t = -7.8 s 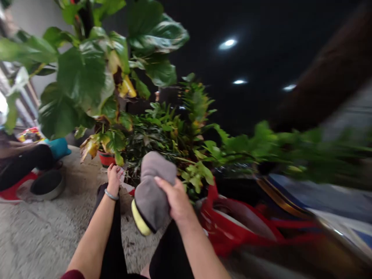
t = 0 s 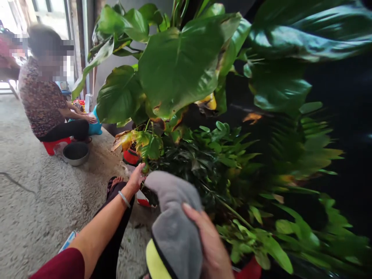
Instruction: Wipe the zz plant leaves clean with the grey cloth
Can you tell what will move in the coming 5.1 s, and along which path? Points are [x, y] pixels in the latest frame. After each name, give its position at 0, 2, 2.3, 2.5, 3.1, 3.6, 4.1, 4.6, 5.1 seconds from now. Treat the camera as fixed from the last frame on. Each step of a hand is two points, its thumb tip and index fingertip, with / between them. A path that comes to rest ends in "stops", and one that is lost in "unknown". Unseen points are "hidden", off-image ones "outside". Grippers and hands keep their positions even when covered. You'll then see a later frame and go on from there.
grey cloth with yellow underside: [174, 226] [140, 203] [179, 204] [162, 186] [172, 212] [182, 224] [185, 220] [193, 220] outside
left hand: [141, 164]/[146, 165] [125, 157]/[128, 154] [131, 160]/[134, 159] [144, 166]/[148, 163] [152, 172]/[156, 169] [159, 177]/[162, 170] [165, 183]/[168, 176] [170, 188]/[171, 180] [176, 206]/[176, 198]
right hand: [180, 198]/[179, 197] [138, 181]/[139, 180] [179, 191]/[182, 187] [164, 174]/[166, 174] [176, 198]/[176, 198] [195, 206]/[194, 207] [195, 205]/[193, 205] [202, 207]/[202, 207] unknown

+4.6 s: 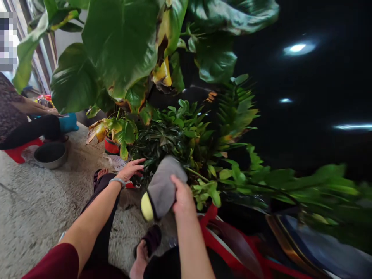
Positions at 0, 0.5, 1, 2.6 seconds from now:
grey cloth with yellow underside: [163, 188] [198, 228] outside [175, 247]
left hand: [145, 167]/[146, 160] [152, 182]/[152, 175] [156, 186]/[155, 183] [154, 184]/[152, 179]

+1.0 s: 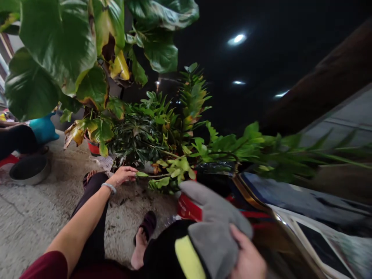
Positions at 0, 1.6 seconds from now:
grey cloth with yellow underside: [212, 232] [159, 223]
right hand: [229, 220]/[230, 215] [170, 202]/[170, 203]

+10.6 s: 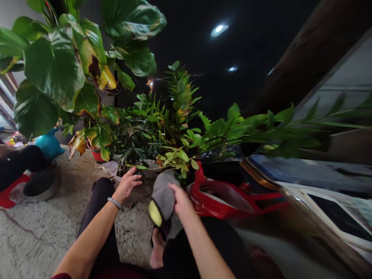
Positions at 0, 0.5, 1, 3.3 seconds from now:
grey cloth with yellow underside: [163, 200] [184, 186] [209, 180] [128, 182]
left hand: [138, 176]/[137, 168] [141, 181]/[139, 169] [141, 181]/[139, 170] [125, 172]/[127, 167]
right hand: [169, 181]/[171, 184] [188, 173]/[185, 174] [215, 172]/[213, 173] [123, 167]/[126, 164]

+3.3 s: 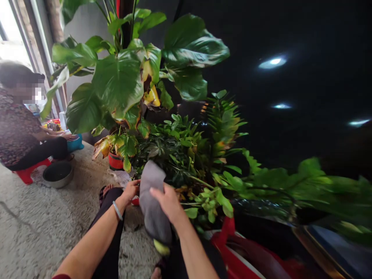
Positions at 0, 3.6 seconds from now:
grey cloth with yellow underside: [154, 205] [140, 213]
left hand: [144, 188]/[146, 183] [126, 176]/[125, 173]
right hand: [152, 186]/[155, 183] [141, 203]/[143, 193]

